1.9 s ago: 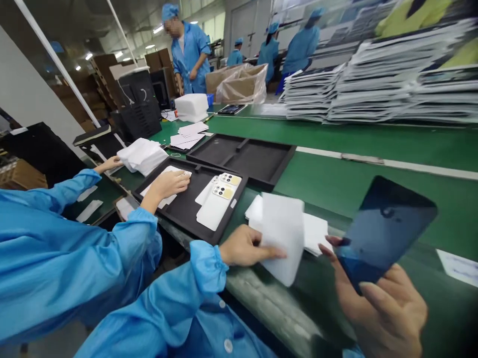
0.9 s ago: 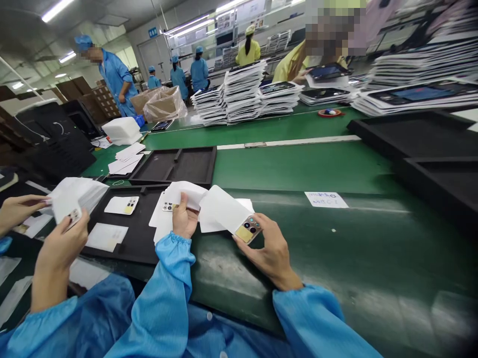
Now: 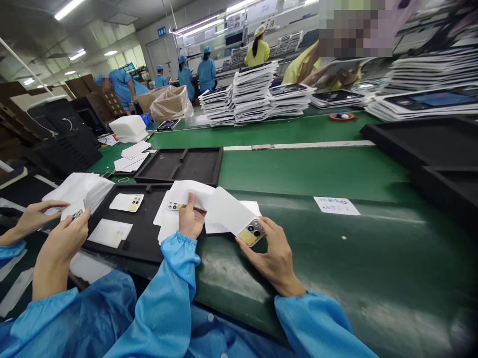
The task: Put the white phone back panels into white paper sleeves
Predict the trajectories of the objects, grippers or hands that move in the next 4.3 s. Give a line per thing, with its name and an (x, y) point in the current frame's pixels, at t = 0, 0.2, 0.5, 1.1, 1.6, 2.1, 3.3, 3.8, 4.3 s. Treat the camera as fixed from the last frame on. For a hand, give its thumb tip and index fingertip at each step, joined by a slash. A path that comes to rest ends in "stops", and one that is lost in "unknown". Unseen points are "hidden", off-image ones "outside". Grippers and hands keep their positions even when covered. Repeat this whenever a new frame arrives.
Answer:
white phone back panel: (235, 216) (236, 216) (233, 217) (229, 217) (217, 221) (219, 223) (220, 224) (226, 220) (230, 222)
white paper sleeve: (194, 194) (194, 195) (191, 191) (212, 202) (203, 209) (206, 213) (217, 221) (223, 217) (228, 220)
left hand: (191, 190)/(194, 192) (191, 190)/(192, 191) (199, 191)/(198, 189) (219, 207)/(217, 196) (194, 202)/(209, 194) (194, 202)/(212, 200) (209, 205)/(217, 202) unknown
right hand: (241, 236)/(256, 217) (242, 236)/(256, 218) (241, 237)/(253, 218) (240, 237)/(254, 216) (226, 248)/(239, 219) (228, 248)/(241, 222) (233, 247)/(244, 222) (242, 238)/(252, 220) unknown

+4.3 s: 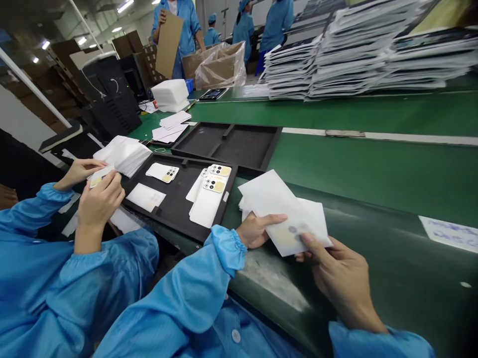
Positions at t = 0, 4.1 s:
white phone back panel: (281, 215) (298, 205)
white paper sleeve: (279, 212) (297, 204)

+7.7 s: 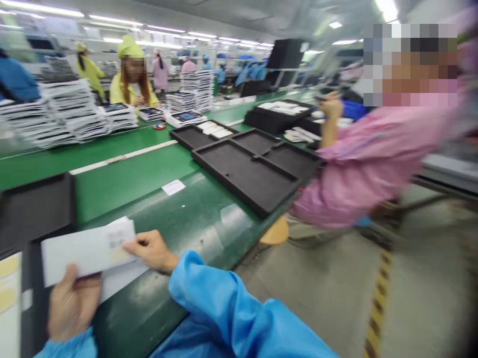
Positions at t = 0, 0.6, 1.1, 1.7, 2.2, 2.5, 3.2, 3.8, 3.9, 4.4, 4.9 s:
white phone back panel: (93, 252) (113, 247) (159, 272) (88, 301) (114, 255) (107, 256) (117, 254) (119, 248) (117, 250) stops
white paper sleeve: (89, 253) (109, 248) (159, 272) (84, 304) (112, 257) (103, 258) (114, 254) (116, 248) (114, 250) stops
left hand: (80, 257)/(75, 246) (99, 273)/(96, 268) (96, 273)/(95, 268) unknown
right hand: (124, 245)/(137, 254) (131, 249)/(140, 254) (150, 262)/(158, 257) (127, 269)/(142, 266) (129, 258)/(139, 254) (129, 254)/(138, 252) (131, 254)/(137, 242) (134, 248)/(139, 237) (133, 250)/(137, 239) (131, 250)/(137, 247) (132, 247)/(136, 248)

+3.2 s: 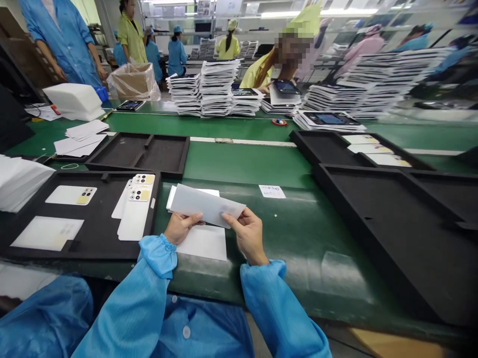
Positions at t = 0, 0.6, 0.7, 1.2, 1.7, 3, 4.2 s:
white phone back panel: (210, 207) (214, 204) (212, 204) (210, 203) (210, 205) (210, 203) (199, 217)
white paper sleeve: (208, 206) (212, 203) (210, 203) (207, 202) (208, 204) (208, 202) (196, 217)
left hand: (203, 214)/(199, 205) (207, 218)/(206, 216) (208, 219)/(207, 217) (204, 214)/(203, 217) (205, 213)/(204, 220) (200, 211)/(199, 216) (98, 199)/(95, 191)
right hand: (223, 215)/(226, 209) (229, 212)/(230, 206) (226, 213)/(228, 207) (227, 211)/(225, 213) (228, 210)/(224, 213) (228, 212)/(224, 221) (223, 216)/(221, 223)

